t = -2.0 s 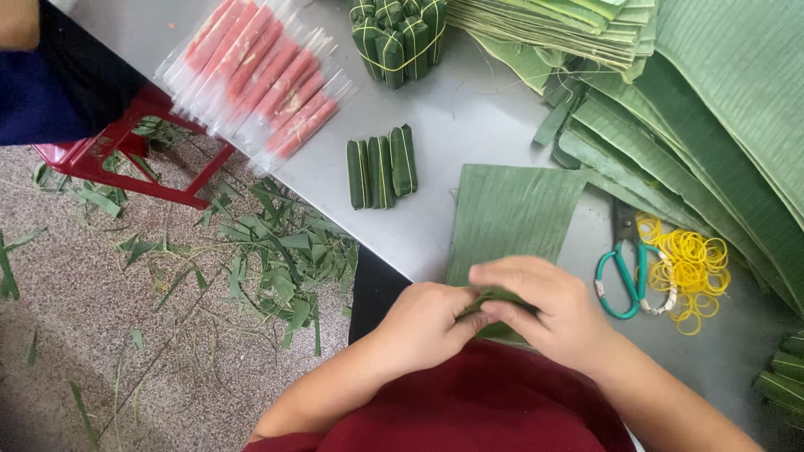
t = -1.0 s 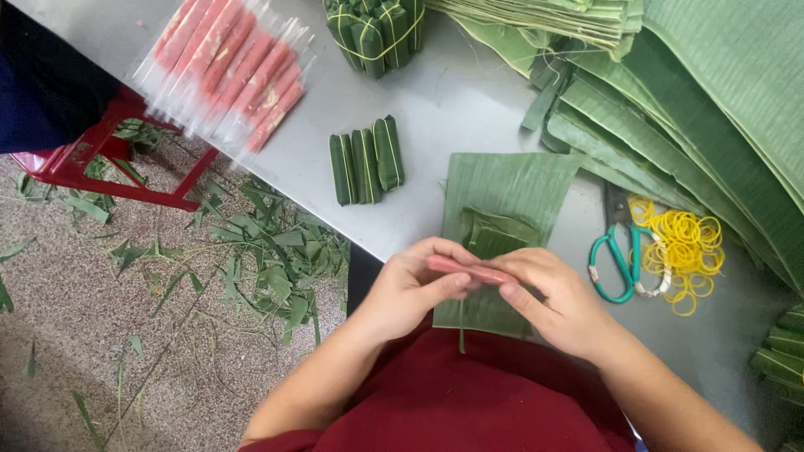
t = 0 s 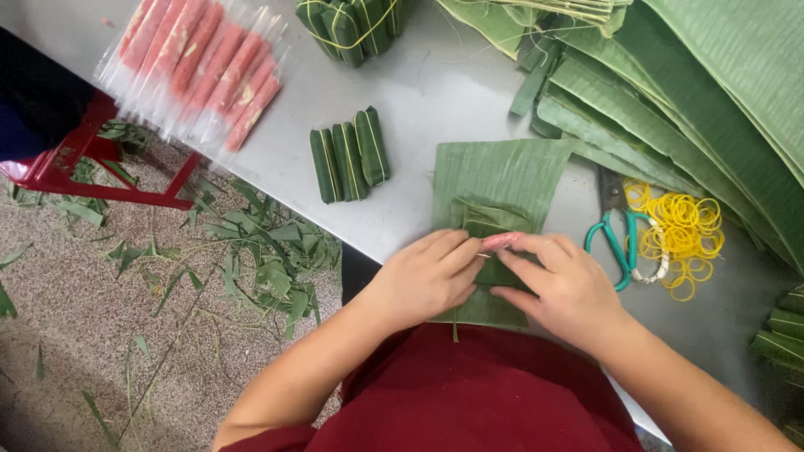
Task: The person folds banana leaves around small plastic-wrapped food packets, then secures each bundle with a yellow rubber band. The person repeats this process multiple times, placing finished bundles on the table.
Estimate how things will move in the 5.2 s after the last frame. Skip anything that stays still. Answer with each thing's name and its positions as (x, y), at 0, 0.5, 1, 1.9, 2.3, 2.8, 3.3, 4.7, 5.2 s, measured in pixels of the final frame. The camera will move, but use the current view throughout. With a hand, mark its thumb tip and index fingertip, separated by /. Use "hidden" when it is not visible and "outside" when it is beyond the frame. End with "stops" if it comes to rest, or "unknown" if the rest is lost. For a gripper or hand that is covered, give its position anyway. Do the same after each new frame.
small folded banana leaf: (487, 223) (492, 222) (491, 210) (478, 265) hidden hidden hidden hidden hidden
banana leaf wrapper: (496, 186) (496, 186) (496, 186) (491, 213) (489, 213) (494, 203) (495, 176) (502, 289) (490, 328)
left hand: (471, 290)/(478, 257) (485, 249)/(481, 233) (475, 232)/(485, 208) (465, 263)/(466, 247) (471, 285)/(473, 265) (476, 251)/(475, 231) (478, 208)/(475, 175) (481, 346)/(482, 211) (480, 336)/(502, 252)
right hand: (503, 288)/(502, 252) (501, 260)/(499, 235) (501, 236)/(494, 215) (483, 285)/(491, 249) (485, 286)/(488, 257) (495, 253)/(496, 225) (507, 213)/(499, 188) (503, 346)/(507, 255) (480, 352)/(469, 301)

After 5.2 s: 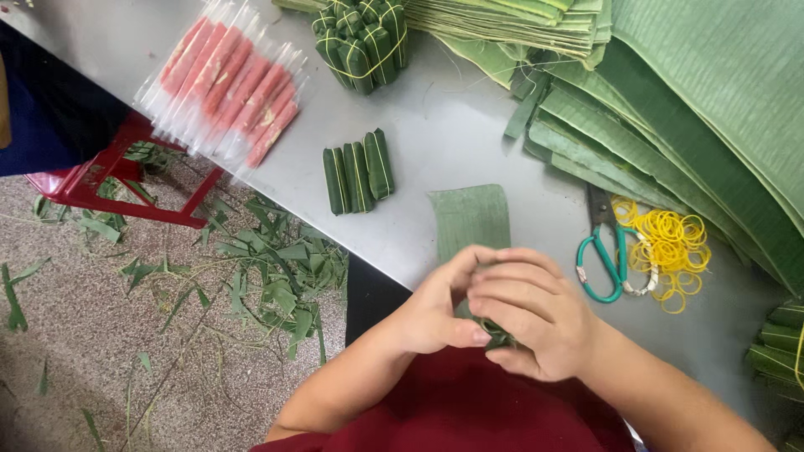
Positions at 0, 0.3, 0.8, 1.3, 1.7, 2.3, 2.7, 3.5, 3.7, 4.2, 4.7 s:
banana leaf wrapper: (492, 329) (501, 323) (513, 315) (518, 319) (516, 305) (492, 293) (515, 302) (439, 270) (486, 313) (495, 307) (384, 204)
yellow rubber band: hidden hidden hidden hidden hidden (596, 253) (527, 261) (493, 281) (507, 270) (516, 310) (384, 205)
left hand: (483, 338)/(505, 262) (489, 317)/(503, 288) (498, 364)/(504, 267) (506, 338)/(511, 271) (515, 342)/(500, 257) (479, 347)/(494, 240) (501, 337)/(498, 250) (467, 299)/(393, 225) (500, 334)/(446, 284) (494, 361)/(501, 249) (400, 246)/(368, 163)
right hand: (483, 350)/(473, 302) (475, 315)/(469, 303) (520, 274)/(505, 256) (523, 286)/(514, 277) (617, 220)/(610, 207) (613, 249)/(606, 244) (545, 268)/(539, 276) (581, 277)/(518, 277) (501, 285)/(488, 235) (516, 298)/(495, 269) (500, 248)/(522, 207)

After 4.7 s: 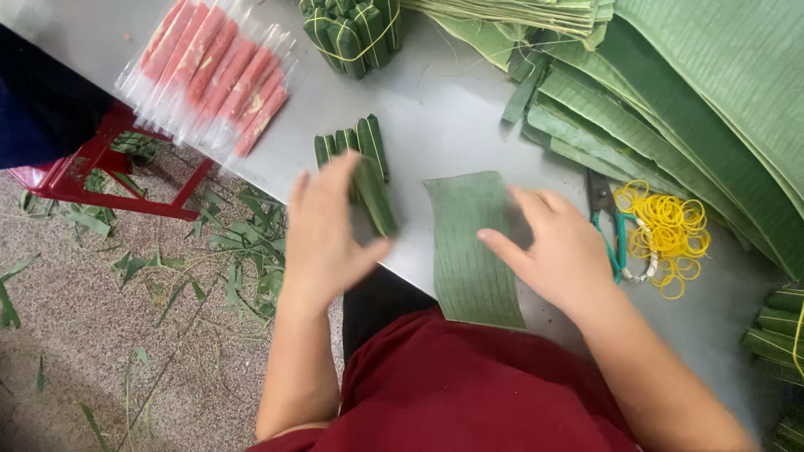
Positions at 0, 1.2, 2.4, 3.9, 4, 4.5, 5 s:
banana leaf wrapper: (374, 197) (356, 170) stops
narrow banana leaf piece: (474, 251) (504, 220) hidden (376, 258) (405, 269) hidden hidden
yellow rubber band: (374, 198) (352, 169) (352, 169) hidden hidden hidden hidden
large dark green banana leaf: (741, 100) (741, 100) (611, 107) (602, 101) (479, 124) (459, 192) (603, 104)
dark green banana leaf strips: hidden hidden hidden (358, 149) (370, 174) (349, 169) (364, 183)
left hand: (391, 240)/(356, 155) (508, 252)/(484, 198) (413, 169)/(480, 149) (345, 180)/(353, 166) (371, 195)/(387, 178) (408, 216)/(409, 191) (358, 188)/(344, 167)
right hand: (495, 240)/(516, 198) (535, 185)/(530, 170) outside (618, 254)/(593, 244) (507, 267)/(492, 259) (511, 217)/(485, 207) (580, 260)/(567, 279)

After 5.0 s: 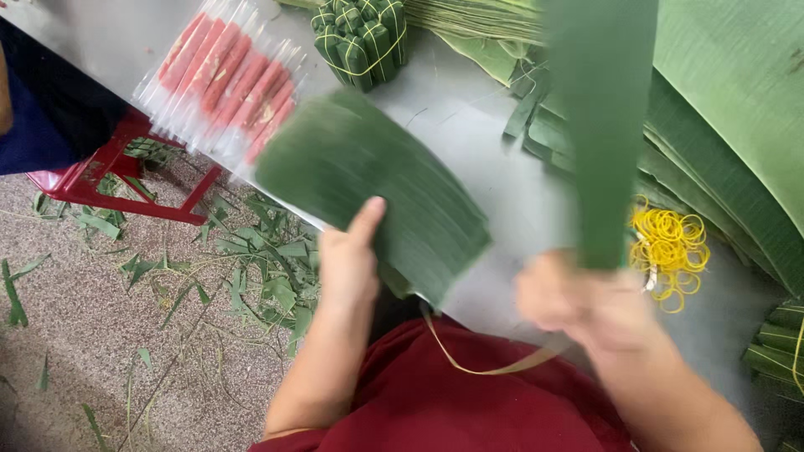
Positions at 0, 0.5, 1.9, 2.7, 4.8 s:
large dark green banana leaf: (601, 126) (450, 181) (447, 179) (426, 185) (462, 202)
dark green banana leaf strips: (371, 195) (344, 187) (549, 211) hidden (361, 217)
left hand: (365, 200)/(352, 178) (413, 233)/(413, 203) (421, 210)/(427, 187) (407, 190)/(396, 176) (354, 224)/(409, 173)
right hand: (579, 274)/(566, 293) (524, 233)/(501, 221) (499, 251)/(507, 231) outside/(755, 275) unknown

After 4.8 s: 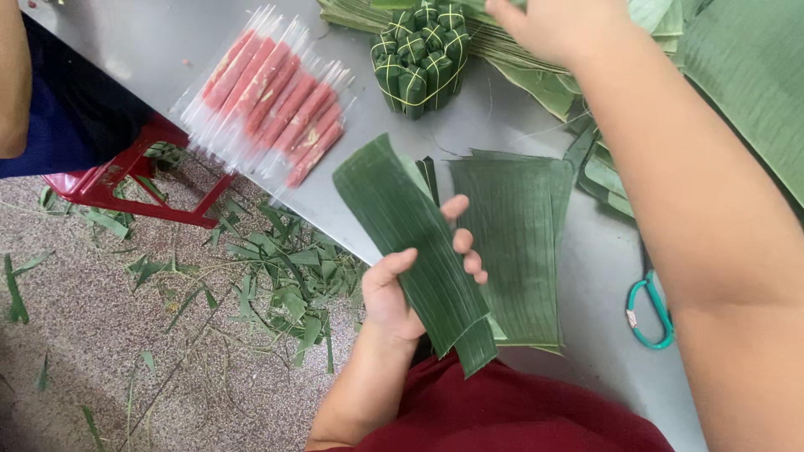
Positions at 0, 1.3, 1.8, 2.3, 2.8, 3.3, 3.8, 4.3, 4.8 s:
dark green banana leaf strips: (412, 245) (432, 244) (424, 219) (461, 302) (338, 292) (518, 233) (501, 308) (502, 283) (494, 260)
pale green banana leaf: (641, 19) hidden (541, 78) (516, 183) (641, 67) (559, 38) stops
pale green banana leaf strip: hidden hidden hidden hidden (196, 235) (505, 290) (508, 347) (502, 280) (483, 236)
plastic-wrapped pink meat packet: (314, 153) (314, 153) (314, 153) (314, 153) (314, 153) (314, 153) (314, 153) (314, 153) (333, 147)
left hand: (408, 253)/(462, 201) (434, 237)/(477, 204) (367, 208)/(454, 183) (445, 232)/(461, 208) (260, 232)/(271, 222) (504, 296)/(538, 284) (514, 302)/(518, 306) (460, 284)/(459, 264) (333, 159)/(317, 133)

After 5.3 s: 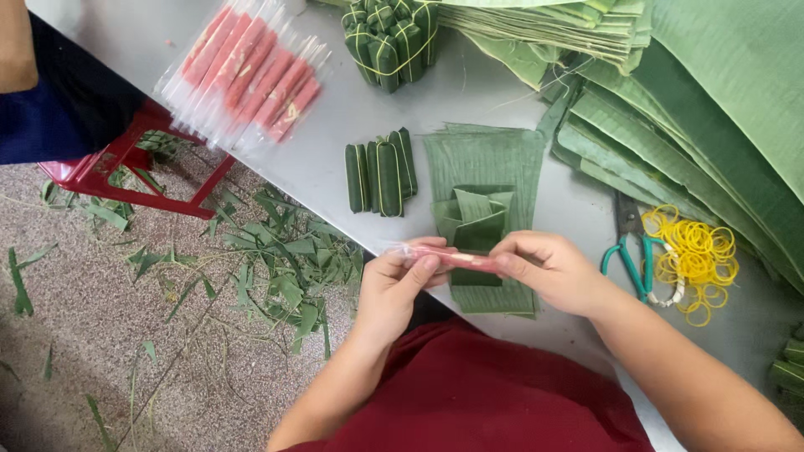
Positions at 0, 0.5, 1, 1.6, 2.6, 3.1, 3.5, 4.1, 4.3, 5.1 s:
large dark green banana leaf: (484, 169) (484, 169) (484, 169) (484, 169) (488, 195) (490, 197) (489, 188) (477, 181) (473, 183) (485, 199)
dark green banana leaf strips: (477, 234) (477, 234) (477, 234) (481, 230) (487, 250) hidden hidden hidden hidden hidden
plastic-wrapped pink meat packet: (452, 257) (482, 257) (481, 251) hidden hidden hidden hidden hidden hidden hidden
left hand: (432, 257)/(439, 240) (449, 257)/(438, 269) (466, 292)/(469, 255) (474, 261)/(468, 241) (482, 264)/(483, 251) (485, 275)/(480, 252) (484, 255)/(480, 237) (420, 296)/(422, 249) (329, 251)/(288, 225) (472, 222)/(469, 186)
right hand: (501, 260)/(486, 264) (506, 258)/(525, 266) (505, 290)/(494, 258) (490, 258)/(489, 232) (507, 264)/(503, 243) (498, 275)/(496, 247) (495, 250)/(492, 221) (492, 218)/(487, 185) stops

